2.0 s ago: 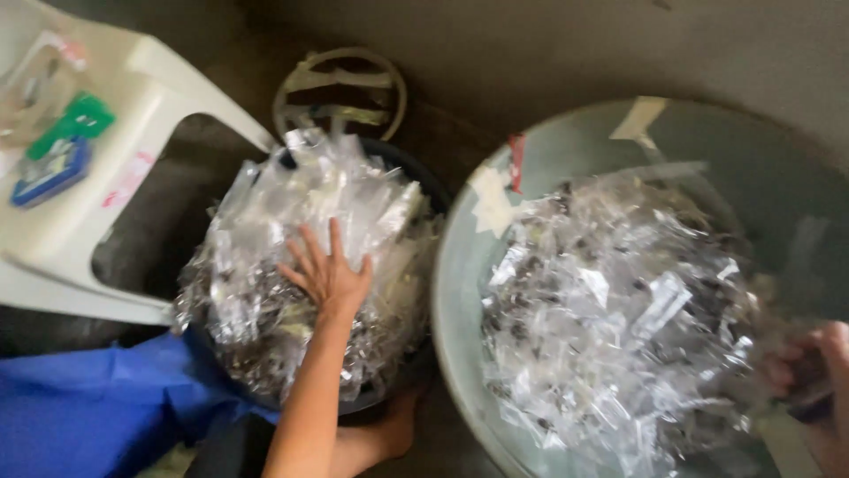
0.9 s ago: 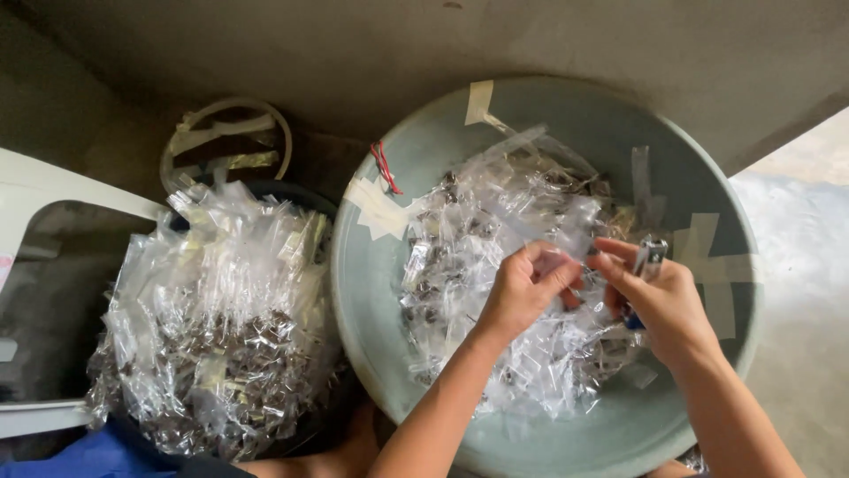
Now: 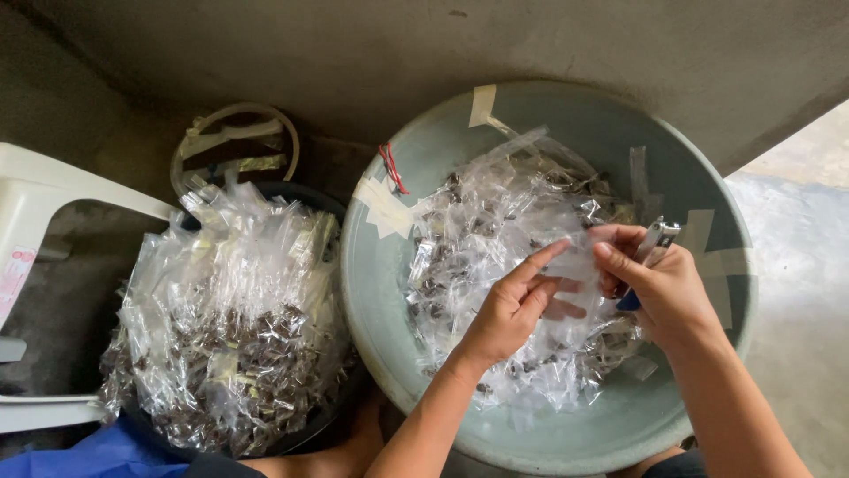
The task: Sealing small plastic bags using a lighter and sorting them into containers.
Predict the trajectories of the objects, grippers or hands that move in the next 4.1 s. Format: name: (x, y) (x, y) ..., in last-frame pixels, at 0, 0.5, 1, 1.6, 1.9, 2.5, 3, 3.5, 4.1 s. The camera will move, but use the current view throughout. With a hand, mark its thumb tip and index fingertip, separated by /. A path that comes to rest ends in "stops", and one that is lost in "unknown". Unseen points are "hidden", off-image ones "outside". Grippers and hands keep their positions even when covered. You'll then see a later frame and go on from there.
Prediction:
blue and silver stapler: (649, 258) (665, 266) (699, 285) (775, 345) (779, 302) (663, 276) (650, 281) (681, 254) (618, 248)
bunch of small clear bags: (570, 272) (588, 285) (614, 325) (682, 297) (655, 310) (575, 304) (567, 313) (574, 299) (571, 317)
left hand: (557, 291)/(570, 241) (551, 317)/(582, 266) (621, 354)/(635, 344) (566, 257)/(533, 262) (552, 227)/(554, 227) (570, 263)/(581, 269) (585, 326)/(592, 302) (585, 296)/(584, 331) (580, 335)/(577, 356)
right hand: (604, 252)/(596, 238) (620, 269)/(601, 246) (646, 302)/(645, 285) (739, 314)/(740, 307) (704, 297)/(706, 294) (609, 287)/(610, 287) (594, 296)/(589, 291) (634, 251)/(628, 228) (604, 224)/(597, 249)

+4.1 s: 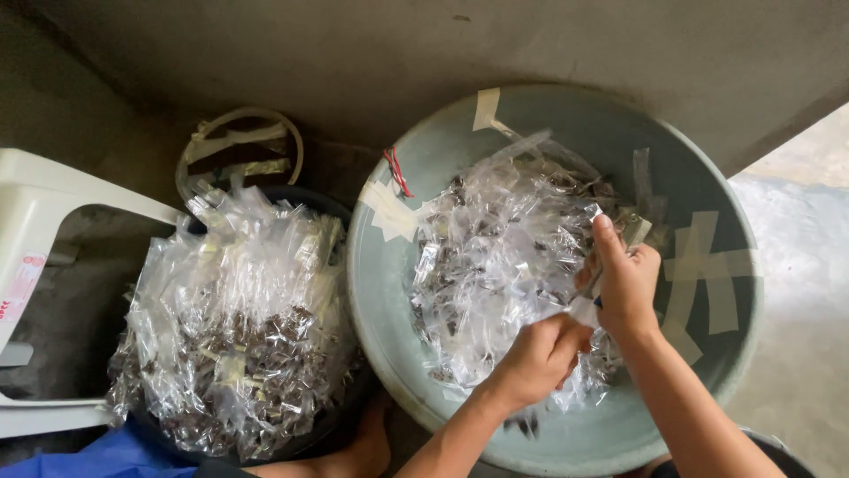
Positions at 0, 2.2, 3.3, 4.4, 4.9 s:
blue and silver stapler: (621, 248) hidden (752, 268) (651, 267) (671, 265)
bunch of small clear bags: hidden (620, 381) (633, 266) (580, 277) (591, 292)
left hand: (583, 337)/(580, 358) (495, 231)/(487, 217) (494, 279)/(502, 267) (556, 290)/(572, 260) (535, 277)/(542, 249)
right hand: (605, 224)/(599, 250) (671, 404)/(667, 392) (687, 254)/(688, 246) (612, 266)/(594, 244) (628, 266)/(610, 245)

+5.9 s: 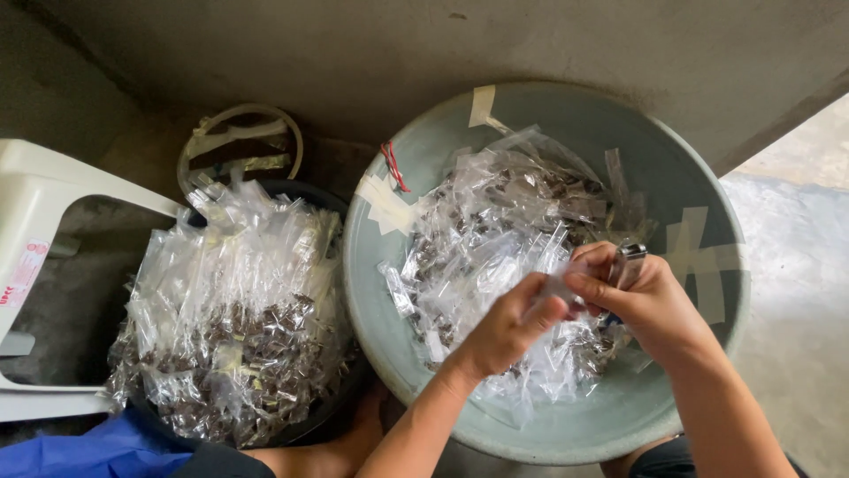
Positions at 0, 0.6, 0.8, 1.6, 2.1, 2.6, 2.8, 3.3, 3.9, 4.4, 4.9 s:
blue and silver stapler: (625, 272) (614, 269) (598, 253) (660, 245) (658, 246) (634, 241) (646, 241) (652, 245) (644, 256) (670, 260) (778, 288)
bunch of small clear bags: (550, 300) (544, 297) (553, 316) (237, 257) hidden hidden hidden hidden hidden hidden hidden
bunch of small clear bags: hidden hidden hidden hidden hidden (558, 239) (560, 239) (566, 255) (560, 270) (597, 302) (655, 286)
left hand: (560, 305)/(573, 305) (548, 294)/(547, 326) (562, 328)/(562, 347) (268, 282)/(255, 262) (522, 271)/(511, 280) (563, 257)/(559, 244) (550, 252)/(554, 248) (547, 261)/(550, 253) (558, 277)/(554, 267) (605, 346)/(610, 349) (536, 263)/(525, 262)
right hand: (577, 287)/(577, 290) (598, 234)/(558, 243) (584, 228)/(580, 259) (633, 225)/(626, 234) (619, 237)/(616, 248) (581, 233)/(585, 234) (601, 230)/(600, 229) (606, 234)/(602, 244) (597, 265)/(583, 226) (623, 270)/(623, 260) (706, 282)/(711, 270)

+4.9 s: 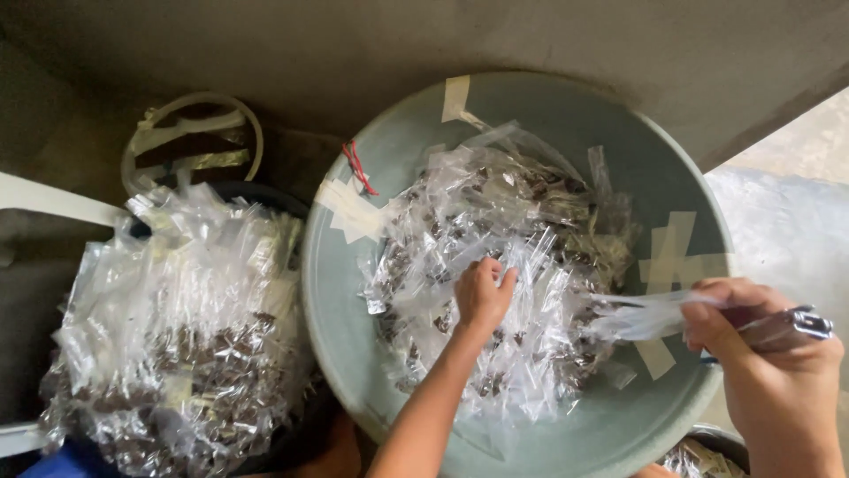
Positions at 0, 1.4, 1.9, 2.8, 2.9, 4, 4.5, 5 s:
blue and silver stapler: (776, 329) (654, 280) (586, 284) (670, 299) (677, 300) (625, 276) (643, 279) (687, 277)
bunch of small clear bags: (639, 319) (552, 324) (533, 340) (183, 309) hidden hidden hidden hidden
bunch of small clear bags: hidden hidden hidden hidden hidden (536, 259) (533, 270) (575, 306)
left hand: (513, 272)/(501, 271) (561, 323)/(570, 360) (542, 347)/(543, 378) (221, 315)/(186, 303) (211, 299)/(167, 288) (553, 264)/(545, 257) (550, 311)/(556, 312) (513, 298)/(539, 285)
right hand: (696, 317)/(702, 304) (598, 282)/(602, 257) (563, 248)/(557, 287) unknown

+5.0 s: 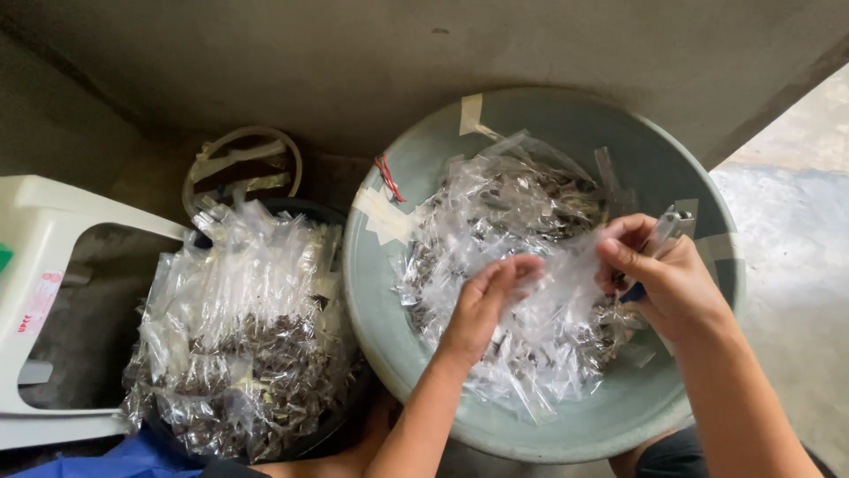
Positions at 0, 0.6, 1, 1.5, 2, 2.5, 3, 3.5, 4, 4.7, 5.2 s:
blue and silver stapler: (659, 243) (672, 274) (792, 297) (657, 268) (603, 277) (600, 273) (613, 250) (577, 264) (678, 253) (591, 248) (677, 246)
bunch of small clear bags: (568, 276) (587, 311) (672, 263) (587, 307) (537, 313) (534, 309) (530, 297) (543, 318) (240, 254) hidden hidden
left hand: (513, 271)/(537, 262) (588, 334)/(607, 334) (555, 279)/(547, 268) (523, 253)/(522, 253) (535, 293)/(533, 286) (546, 317)/(558, 286) (537, 302)/(549, 327) (552, 332)/(558, 345) (247, 300)/(247, 293) (452, 280)/(435, 267) (500, 251)/(492, 256)
right hand: (611, 249)/(607, 244) (616, 285)/(612, 277) (710, 289)/(711, 279) (610, 280)/(608, 276) (557, 285)/(547, 282) (554, 291)/(553, 292) (570, 252)/(570, 231) (562, 245)/(548, 277) (644, 246)/(642, 248) (570, 250)/(571, 247) (625, 243)/(622, 240)

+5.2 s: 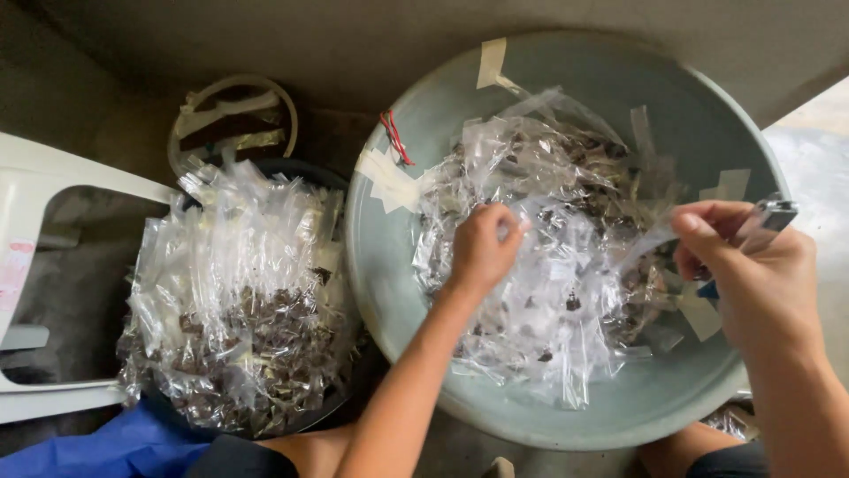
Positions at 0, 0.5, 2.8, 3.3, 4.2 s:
blue and silver stapler: (753, 234) (675, 274) hidden (750, 245) (678, 249)
bunch of small clear bags: (637, 252) (591, 278) (683, 318) (616, 266) (560, 263)
heap of loose filled clear bags: (544, 252) (544, 252) (564, 247) (551, 275) (551, 275)
left hand: (525, 228)/(515, 233) (551, 259)/(550, 232) (540, 178)/(544, 169) (496, 287)/(459, 261) (524, 223)/(522, 193)
right hand: (684, 227)/(681, 222) (620, 275)/(612, 257) (756, 360)/(768, 365) (679, 241)/(688, 229) (617, 260)/(611, 243)

